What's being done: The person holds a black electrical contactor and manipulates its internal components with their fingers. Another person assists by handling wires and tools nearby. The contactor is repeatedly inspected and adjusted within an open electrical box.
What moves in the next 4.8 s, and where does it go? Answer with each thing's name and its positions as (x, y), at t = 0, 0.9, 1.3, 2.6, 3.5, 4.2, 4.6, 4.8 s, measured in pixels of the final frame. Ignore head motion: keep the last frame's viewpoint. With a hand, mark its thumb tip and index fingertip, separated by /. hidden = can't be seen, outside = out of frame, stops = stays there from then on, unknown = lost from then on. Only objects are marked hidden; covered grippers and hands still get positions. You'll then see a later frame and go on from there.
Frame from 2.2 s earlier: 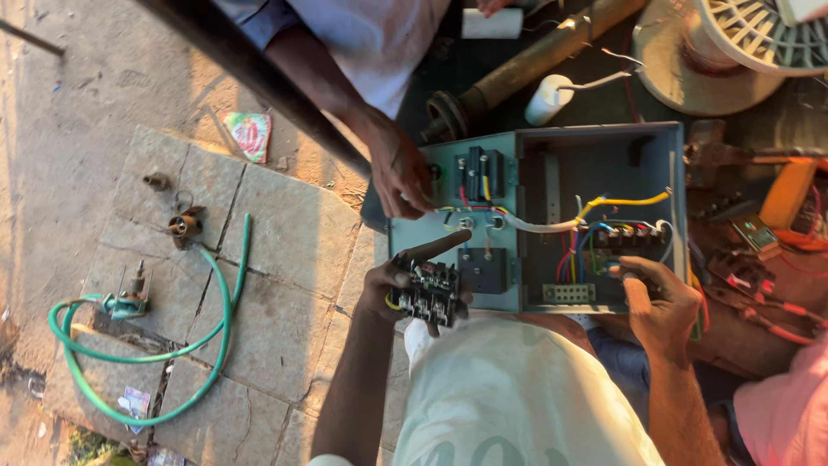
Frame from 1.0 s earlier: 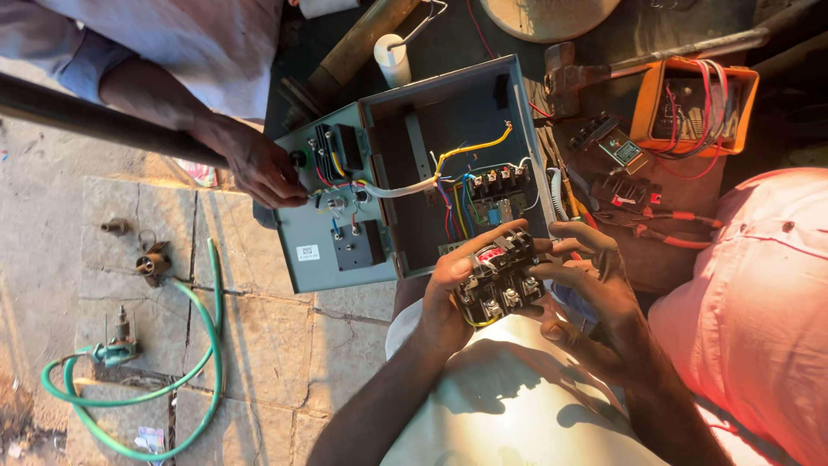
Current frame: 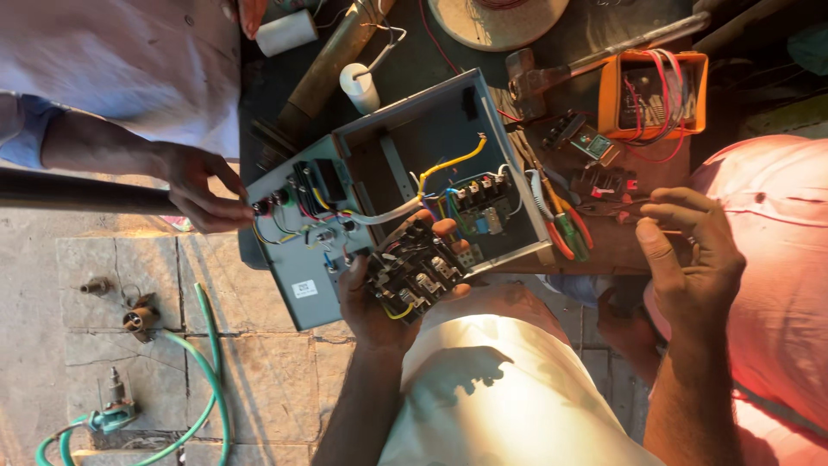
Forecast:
black electrical contactor with yellow wire: (414, 271) (306, 257) (387, 233) (249, 20) (498, 199) (456, 234) (440, 245) (425, 243)
left hand: (353, 258)/(423, 212) (261, 220)/(339, 209) (339, 202)/(397, 184) outside (444, 148)/(535, 138) (400, 196)/(481, 173) (381, 208)/(465, 183) (366, 209)/(447, 182)
right hand: (644, 225)/(647, 217) (540, 223)/(547, 218) (592, 169)/(596, 154) (576, 156)/(570, 140) (604, 166)/(617, 157) (584, 155)/(589, 153) (553, 58)/(551, 41) (525, 33)/(533, 12)

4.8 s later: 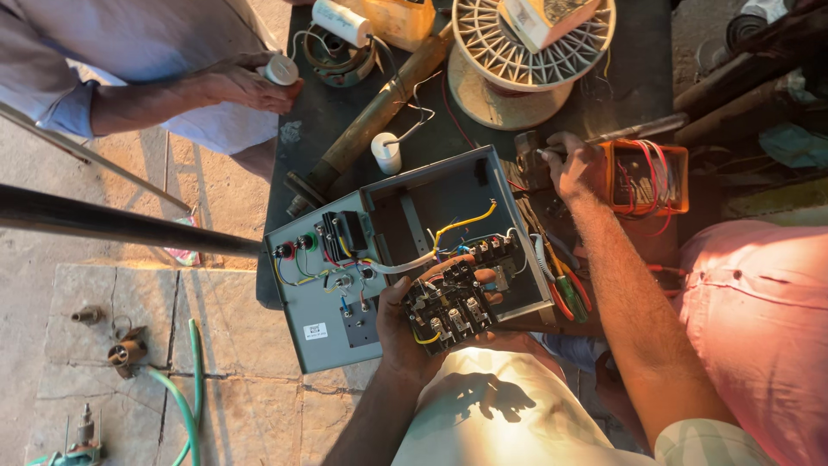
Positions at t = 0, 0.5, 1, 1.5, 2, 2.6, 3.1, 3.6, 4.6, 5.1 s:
black electrical contactor with yellow wire: (449, 308) (454, 299) (463, 291) (485, 287) (473, 287) (485, 282) (481, 286) (399, 217) (466, 281) (464, 280)
small black contact block with red label: (598, 254) (598, 254) (598, 254) (598, 254) (598, 254) (598, 254) (625, 272) (622, 263) (618, 244) (597, 247)
left hand: (402, 275)/(470, 256) (409, 268)/(461, 249) (416, 260)/(483, 245) (446, 249)/(512, 241) (430, 255)/(485, 249) (447, 253)/(511, 245) (441, 257)/(502, 246) (338, 200)/(406, 156) (418, 249)/(493, 231) (417, 251)/(490, 231)
right hand: (536, 139)/(543, 124) (531, 146)/(538, 125) (608, 170)/(616, 157) (639, 263)/(651, 252) (656, 276)/(667, 244) (607, 246)/(629, 222) (647, 253)/(635, 233) (620, 263)/(636, 246) (601, 246)/(640, 221) (592, 266)/(608, 255)

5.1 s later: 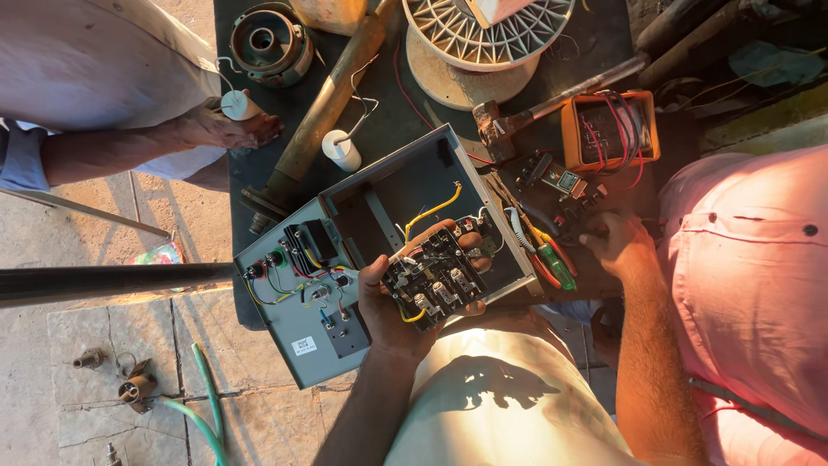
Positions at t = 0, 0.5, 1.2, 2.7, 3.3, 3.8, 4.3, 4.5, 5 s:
black electrical contactor with yellow wire: (432, 280) (435, 280) (404, 310) (414, 286) (362, 198) (366, 162) outside outside (549, 23)
left hand: (377, 258)/(452, 221) (381, 259)/(452, 223) (343, 303)/(412, 250) (355, 268)/(406, 211) (311, 178)/(327, 133) (323, 135)/(364, 105) outside outside outside
right hand: (572, 232)/(587, 217) (584, 210)/(595, 195) (493, 116)/(475, 110) (570, 235)/(574, 223) (582, 249)/(585, 232) (603, 269)/(607, 253) (605, 271)/(608, 257) (615, 275)/(616, 259) (624, 270)/(628, 257)

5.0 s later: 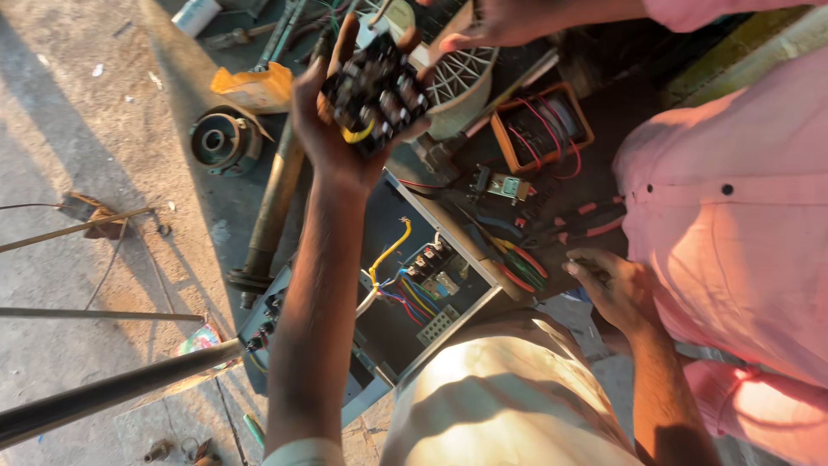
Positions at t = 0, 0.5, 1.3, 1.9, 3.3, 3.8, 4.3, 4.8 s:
black electrical contactor with yellow wire: (374, 95) (431, 274) (399, 307) (365, 328) (369, 317) (375, 316) (354, 331) (352, 336)
left hand: (308, 60)/(361, 9) (380, 250)/(436, 214) (345, 288)/(401, 253) (314, 327)/(365, 274) (313, 304)/(366, 263) (316, 300)/(371, 274) (294, 321)/(347, 283) (293, 327)/(342, 284)
right hand: (567, 264)/(570, 249) (542, 226)/(546, 212) (508, 281)/(508, 263) (490, 272)/(491, 256) (457, 268)/(452, 235) (458, 268)/(453, 236) (457, 268)/(459, 243) (454, 269)/(461, 246)

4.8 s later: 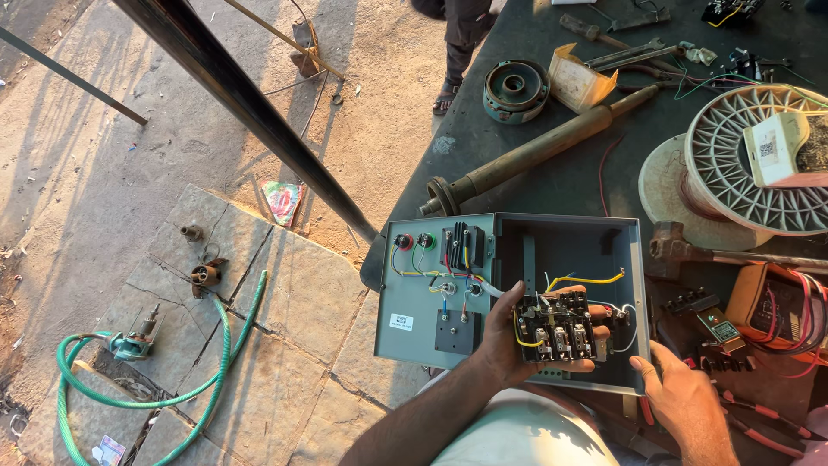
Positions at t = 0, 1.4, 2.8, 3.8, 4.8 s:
black electrical contactor with yellow wire: (554, 329) (487, 310) (527, 460) (582, 402) (492, 276)
grey metal electrical box with hinged door: (511, 298) (489, 283) (494, 326) (506, 309) (491, 280)
left hand: (517, 278)/(581, 286) (451, 275)/(500, 283) (489, 403)/(559, 413) (543, 346)/(614, 356) (457, 233)/(528, 241)
right hand: (633, 356)/(646, 343) (577, 338)/(604, 328) (627, 408)/(635, 392) (649, 379)/(649, 377) (624, 330)/(625, 339)

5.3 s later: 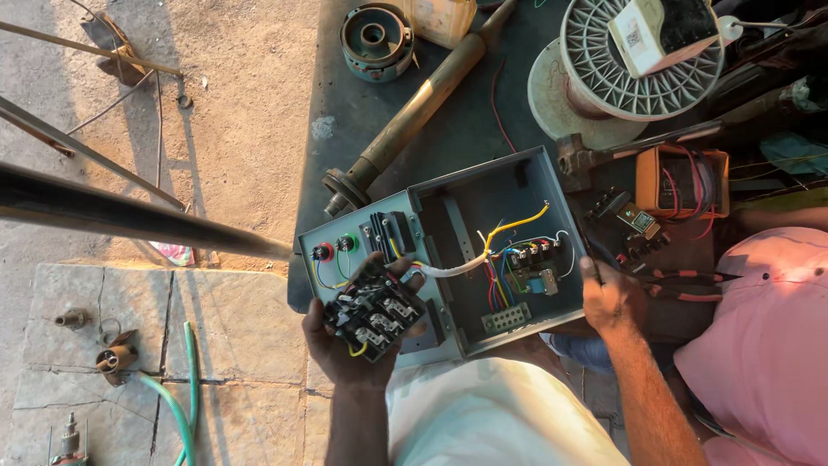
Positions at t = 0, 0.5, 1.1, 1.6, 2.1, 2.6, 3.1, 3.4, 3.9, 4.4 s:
black electrical contactor with yellow wire: (374, 312) (397, 311) (410, 322) (401, 335) (408, 334) (414, 334) (429, 329) (425, 329) (435, 336) (474, 334)
left hand: (309, 303)/(381, 253) (337, 295)/(409, 254) (355, 306)/(424, 266) (346, 318)/(414, 276) (353, 318)/(423, 277) (358, 320)/(425, 277) (374, 314)/(442, 273) (369, 319)/(437, 276) (379, 319)/(445, 278) (418, 296)/(488, 275)
right hand: (586, 256)/(583, 260) (586, 260)/(579, 268) (588, 258)/(586, 275) (570, 285)/(582, 272) (552, 287)/(564, 263) (577, 279)/(572, 265) (618, 252)/(595, 244) (600, 236)/(605, 215) (582, 200)/(574, 171) (611, 257)/(614, 208)

